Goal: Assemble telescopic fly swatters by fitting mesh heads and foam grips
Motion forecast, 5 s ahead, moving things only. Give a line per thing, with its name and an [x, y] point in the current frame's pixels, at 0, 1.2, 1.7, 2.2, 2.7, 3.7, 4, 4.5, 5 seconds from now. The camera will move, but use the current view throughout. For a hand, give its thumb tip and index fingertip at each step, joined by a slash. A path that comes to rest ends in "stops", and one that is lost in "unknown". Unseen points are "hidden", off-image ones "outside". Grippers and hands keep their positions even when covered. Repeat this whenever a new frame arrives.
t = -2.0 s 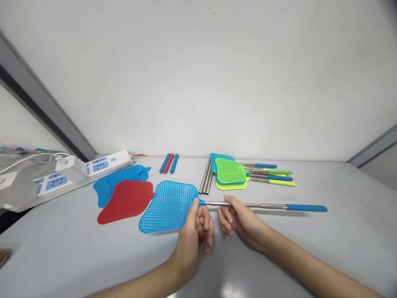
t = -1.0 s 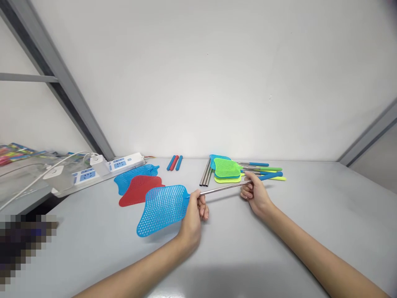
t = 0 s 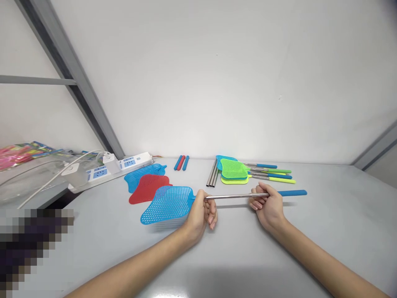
blue telescopic fly swatter: [222, 197] [199, 215] [197, 215] [201, 209] [202, 210] [200, 210] [199, 210] [212, 196] [221, 194]
left hand: [208, 195]/[212, 212] [223, 202]/[231, 231] [224, 202]/[234, 232] [225, 199]/[233, 228] [228, 202]/[236, 233] [225, 199]/[234, 231] [228, 197]/[238, 222] [209, 187]/[220, 202] [207, 186]/[215, 198]
right hand: [259, 183]/[267, 198] [240, 194]/[249, 220] [237, 195]/[249, 221] [238, 195]/[246, 224] [238, 197]/[239, 229] [232, 194]/[237, 224] [233, 193]/[239, 216] [240, 189]/[244, 205] [251, 187]/[256, 203]

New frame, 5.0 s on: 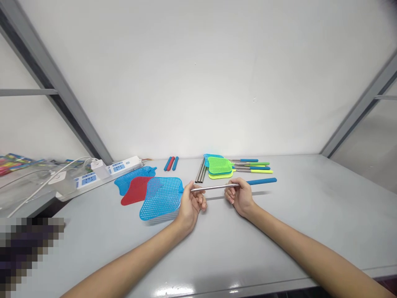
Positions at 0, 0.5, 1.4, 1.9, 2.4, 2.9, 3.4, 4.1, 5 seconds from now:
blue telescopic fly swatter: [206, 188] [205, 189] [212, 188] [214, 188] [213, 188] [214, 187] [214, 187] [223, 209] [243, 186]
left hand: [193, 182]/[201, 191] [188, 183]/[199, 186] [197, 182]/[199, 196] [197, 182]/[198, 193] [200, 185]/[198, 195] [201, 184]/[200, 197] [200, 185]/[200, 195] [230, 214]/[226, 215] [218, 197]/[223, 191]
right hand: [232, 179]/[236, 192] [230, 181]/[234, 195] [232, 179]/[237, 191] [231, 179]/[237, 188] [231, 178]/[236, 186] [232, 178]/[237, 185] [232, 178]/[236, 185] [236, 174]/[242, 182] [265, 162]/[268, 168]

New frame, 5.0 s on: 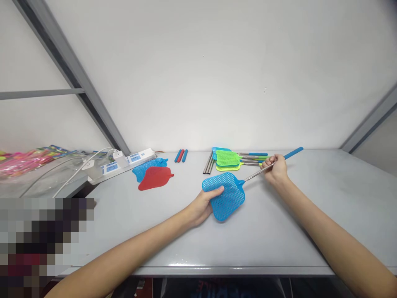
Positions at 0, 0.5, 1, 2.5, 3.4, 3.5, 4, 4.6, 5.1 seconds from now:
blue telescopic fly swatter: [249, 178] [241, 177] [239, 181] [228, 179] [230, 179] [231, 179] [230, 178] [230, 178] [234, 179]
left hand: [224, 186]/[229, 181] [213, 180]/[217, 180] [213, 184]/[213, 182] [199, 177]/[196, 181] [201, 177]/[200, 177] [202, 178]/[202, 177] [204, 175]/[205, 174] [204, 175]/[204, 172] [204, 178]/[203, 176]
right hand: [274, 155]/[276, 161] [274, 158]/[280, 158] [277, 161]/[282, 168] [267, 169]/[271, 179] [268, 167]/[273, 178] [268, 167]/[273, 177] [270, 163]/[264, 162] [270, 163]/[264, 162] [270, 168]/[274, 175]

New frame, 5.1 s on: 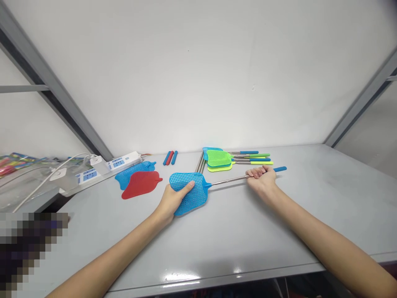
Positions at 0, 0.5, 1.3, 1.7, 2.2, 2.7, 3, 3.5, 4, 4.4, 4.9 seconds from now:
left hand: [194, 181]/[194, 179] [196, 183]/[197, 182] [196, 183]/[200, 182] [196, 181]/[201, 181] [200, 183]/[201, 180] [203, 188]/[204, 186] [205, 194]/[205, 192] [200, 192]/[200, 193] [202, 191]/[201, 190] [201, 191]/[203, 189] [196, 185]/[201, 184]
right hand: [262, 166]/[266, 174] [263, 164]/[267, 174] [262, 162]/[267, 172] [260, 162]/[265, 169] [256, 169]/[257, 167] [258, 165]/[266, 167] [259, 166]/[267, 173] [261, 165]/[266, 175] [261, 162]/[266, 173] [258, 163]/[264, 174] [255, 163]/[261, 174]

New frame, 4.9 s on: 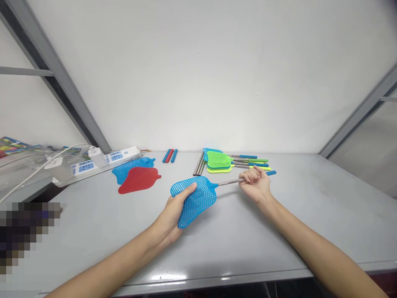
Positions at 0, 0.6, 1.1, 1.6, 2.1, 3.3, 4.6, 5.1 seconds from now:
blue telescopic fly swatter: [225, 183] [227, 187] [229, 187] [227, 188] [227, 190] [223, 192] [226, 199] [226, 193]
left hand: [197, 185]/[201, 183] [200, 192]/[203, 193] [203, 194]/[205, 195] [202, 194]/[202, 196] [203, 195]/[205, 195] [203, 192]/[204, 191] [210, 209]/[209, 215] [205, 197]/[213, 197]
right hand: [255, 167]/[261, 179] [256, 165]/[261, 178] [258, 163]/[263, 177] [254, 166]/[259, 180] [249, 169]/[255, 183] [243, 174]/[251, 184] [238, 179]/[247, 188] [245, 170]/[250, 176]

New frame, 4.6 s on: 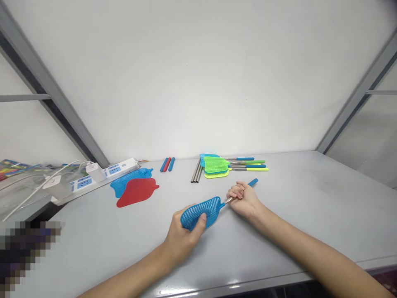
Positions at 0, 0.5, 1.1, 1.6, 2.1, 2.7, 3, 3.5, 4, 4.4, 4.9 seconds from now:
blue telescopic fly swatter: [223, 204] [223, 198] [225, 197] [227, 198] [229, 203] [227, 208] [224, 205] [220, 203] [216, 200] [204, 190] [207, 191]
left hand: [207, 216]/[207, 223] [202, 205]/[209, 203] [196, 201]/[203, 221] [203, 203]/[204, 224] [213, 209]/[219, 204] [215, 218]/[218, 213] [213, 213]/[213, 205] [207, 207]/[208, 201] [201, 202]/[203, 198] [184, 183]/[187, 184] [187, 186]/[188, 187]
right hand: [236, 183]/[244, 191] [242, 173]/[247, 179] [252, 165]/[246, 164] [259, 165]/[253, 165] unknown

